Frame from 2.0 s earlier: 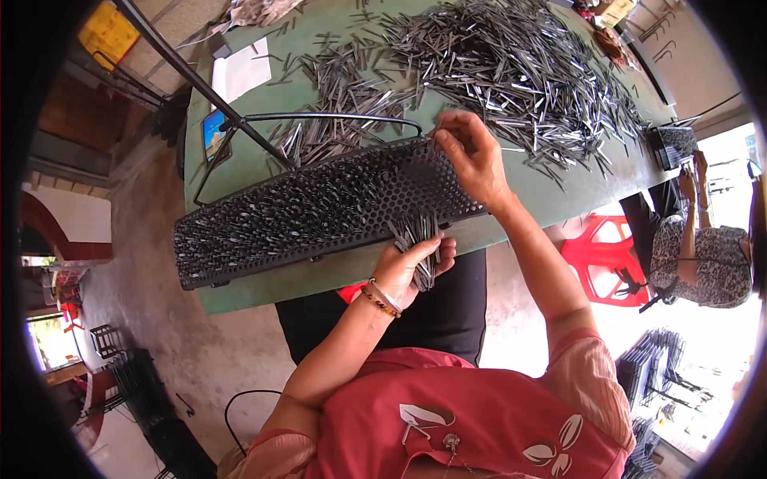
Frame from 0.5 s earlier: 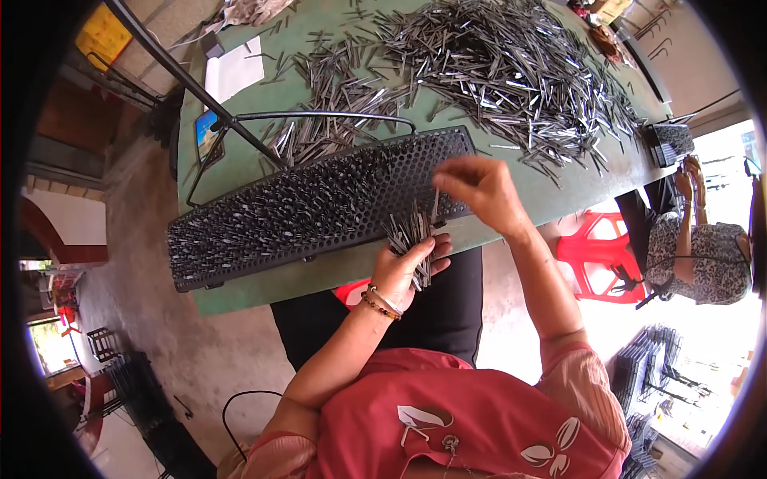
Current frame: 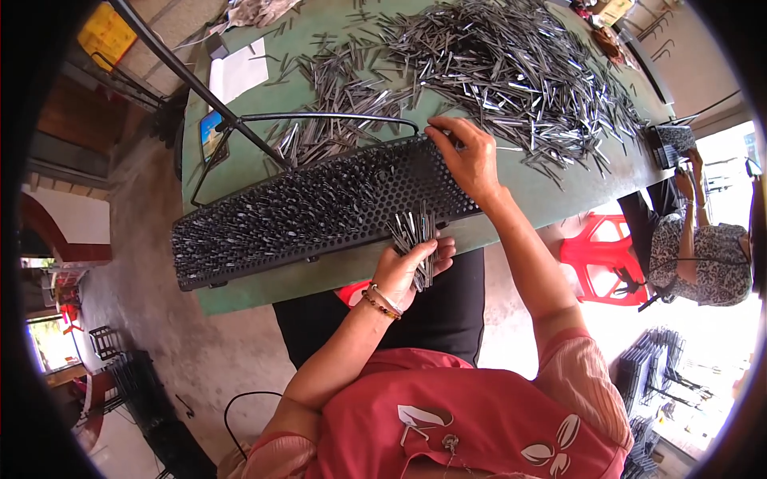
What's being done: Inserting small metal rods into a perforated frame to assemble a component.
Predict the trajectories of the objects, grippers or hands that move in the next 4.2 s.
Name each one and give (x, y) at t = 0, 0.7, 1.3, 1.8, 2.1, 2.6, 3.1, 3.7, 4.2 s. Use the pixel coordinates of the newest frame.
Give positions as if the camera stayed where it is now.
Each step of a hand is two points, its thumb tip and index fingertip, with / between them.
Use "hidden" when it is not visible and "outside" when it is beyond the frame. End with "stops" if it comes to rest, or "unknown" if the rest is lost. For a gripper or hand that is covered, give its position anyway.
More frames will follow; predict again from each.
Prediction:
thin metal rod: hidden (423, 213) (414, 152) hidden hidden hidden hidden hidden hidden
thin metal rod: hidden hidden hidden hidden hidden hidden hidden (427, 192) (412, 153)
right hand: (434, 132)/(436, 121) (427, 189)/(432, 183) (423, 135)/(425, 134) (412, 145)/(412, 136) (404, 157)/(404, 146) (411, 152)/(412, 141) (406, 156)/(403, 145) (430, 169)/(432, 171) (420, 137)/(423, 132)

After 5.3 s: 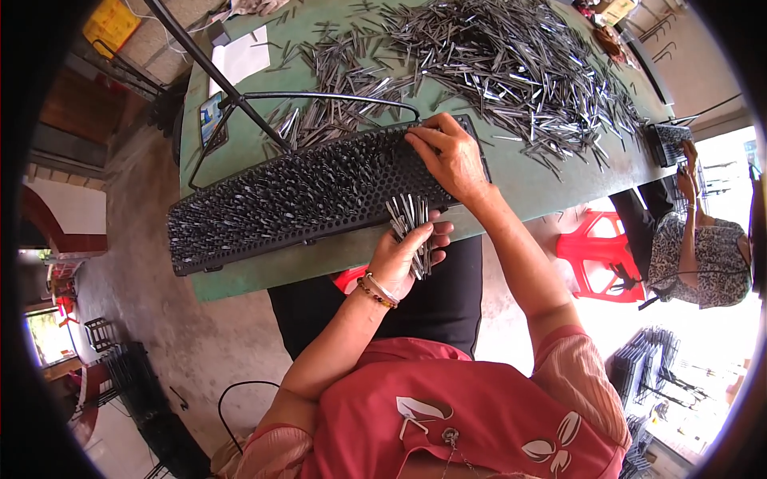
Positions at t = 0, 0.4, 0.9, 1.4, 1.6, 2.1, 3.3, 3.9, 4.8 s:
thin metal rod: hidden (413, 205) (416, 151) hidden hidden hidden hidden hidden hidden
right hand: (414, 140)/(414, 131) (418, 180)/(424, 179) (428, 133)/(426, 132) (415, 140)/(411, 129) (414, 142)/(410, 132) (406, 151)/(400, 138) (407, 149)/(403, 135) (403, 153)/(392, 142) (403, 148)/(402, 142)

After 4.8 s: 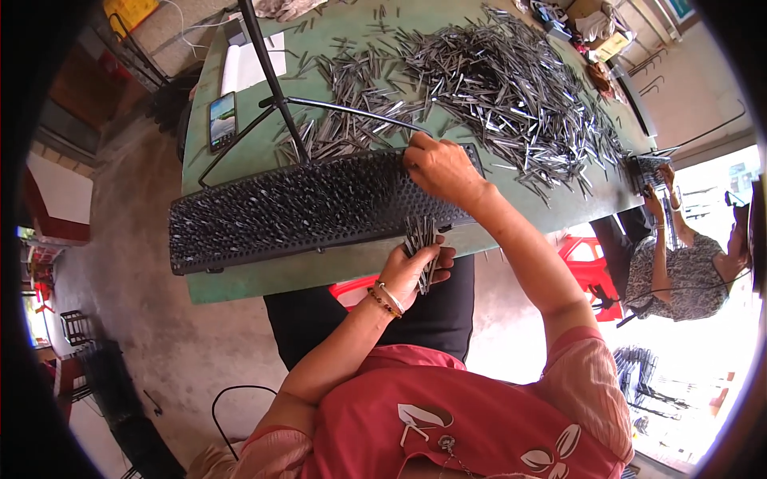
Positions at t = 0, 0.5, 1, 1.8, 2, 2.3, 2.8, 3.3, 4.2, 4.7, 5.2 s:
right hand: (415, 169)/(414, 164) (416, 167)/(415, 162) (413, 166)/(416, 162) (415, 166)/(419, 163) (415, 166)/(422, 163) (414, 166)/(417, 163) (417, 165)/(414, 162) (410, 153)/(412, 147) (419, 174)/(421, 168) (422, 172)/(418, 170) (425, 162)/(424, 159)

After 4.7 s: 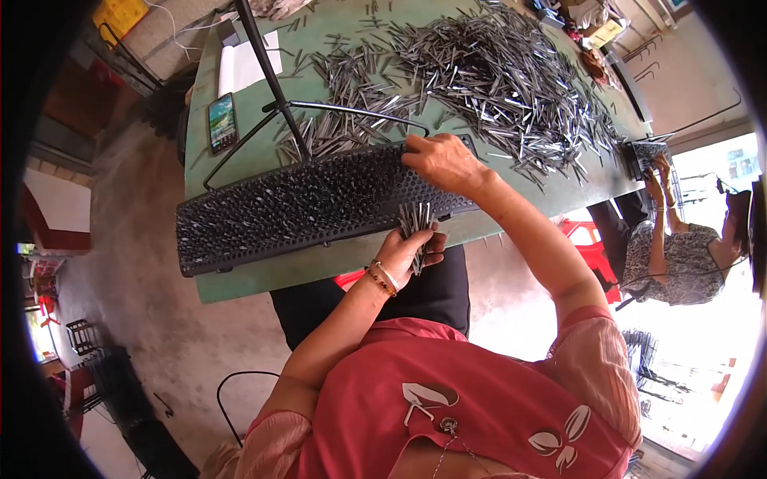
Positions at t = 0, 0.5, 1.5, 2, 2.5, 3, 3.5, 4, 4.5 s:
right hand: (420, 165)/(416, 163) (423, 155)/(422, 152) (426, 201)/(426, 199) (428, 165)/(430, 164) (413, 150)/(416, 145) (403, 168)/(404, 159) (418, 191)/(420, 187) (413, 157)/(414, 148) (413, 167)/(413, 147)

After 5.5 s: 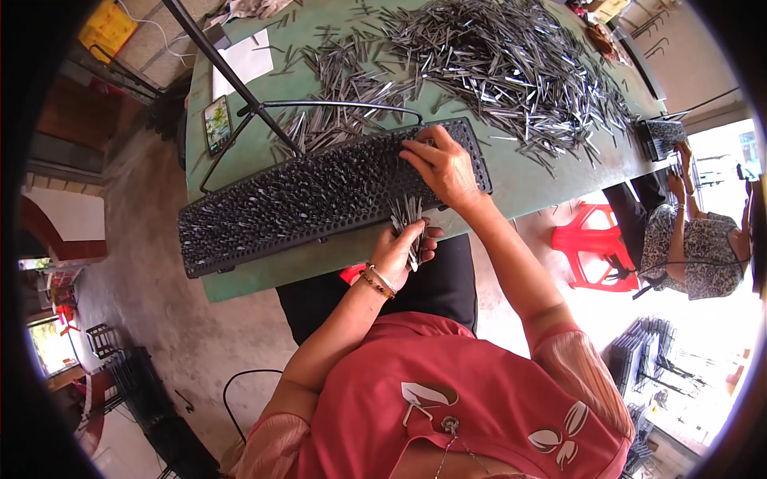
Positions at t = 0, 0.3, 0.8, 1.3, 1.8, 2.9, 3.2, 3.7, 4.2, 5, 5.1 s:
right hand: (410, 153)/(412, 142) (414, 172)/(420, 165) (419, 188)/(422, 194) (433, 186)/(435, 181) (438, 219)/(441, 209) (410, 160)/(411, 148) (421, 185)/(423, 182) (418, 154)/(417, 145) (412, 161)/(411, 150) (404, 159)/(404, 150) (400, 165)/(400, 155)

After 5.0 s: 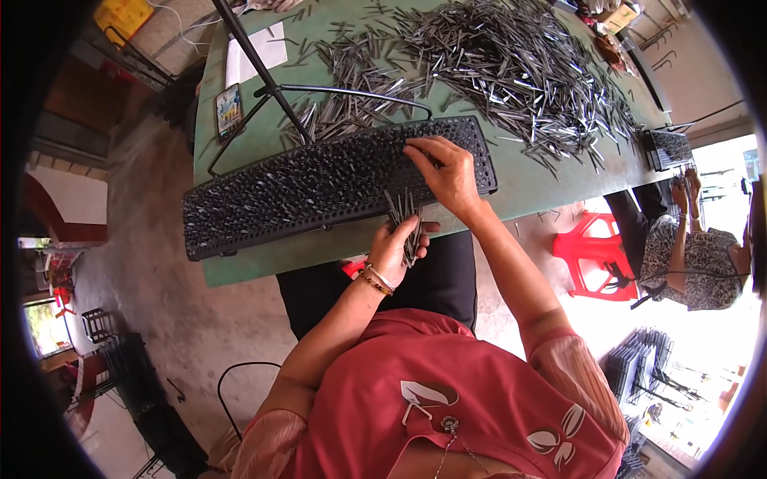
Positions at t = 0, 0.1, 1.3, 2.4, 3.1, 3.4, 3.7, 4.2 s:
right hand: (412, 152)/(413, 143) (408, 158)/(408, 148) (417, 151)/(418, 145) (414, 162)/(410, 153) (426, 182)/(429, 180) (429, 172)/(429, 173) (408, 160)/(409, 151) (404, 174)/(406, 162)

